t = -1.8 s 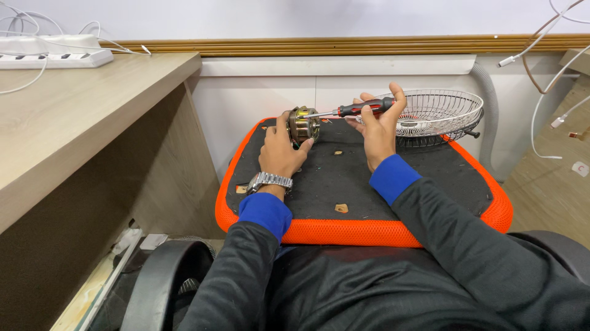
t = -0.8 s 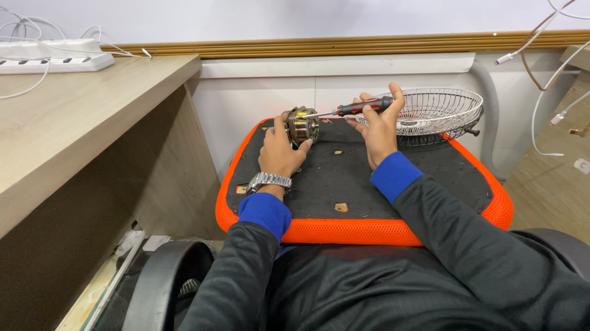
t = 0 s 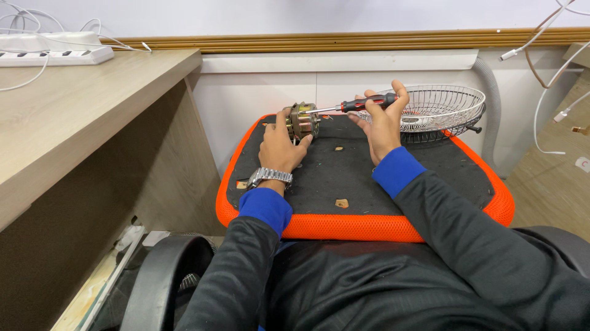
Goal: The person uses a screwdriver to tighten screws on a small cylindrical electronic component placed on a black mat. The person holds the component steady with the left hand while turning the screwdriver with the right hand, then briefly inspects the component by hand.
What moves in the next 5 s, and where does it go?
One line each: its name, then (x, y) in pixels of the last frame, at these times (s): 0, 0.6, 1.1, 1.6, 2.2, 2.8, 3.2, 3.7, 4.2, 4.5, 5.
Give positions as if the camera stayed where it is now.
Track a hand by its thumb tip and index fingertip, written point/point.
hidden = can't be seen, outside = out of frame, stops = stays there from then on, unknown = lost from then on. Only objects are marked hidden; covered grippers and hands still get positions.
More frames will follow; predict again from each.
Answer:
right hand: (371, 102)/(393, 83) (368, 98)/(385, 85) (369, 100)/(388, 87) (368, 102)/(389, 78) (364, 99)/(382, 78) (371, 101)/(387, 88) (363, 102)/(382, 83) (372, 98)/(382, 93) (375, 99)/(387, 89) (368, 97)/(385, 84) (367, 95)/(384, 81)

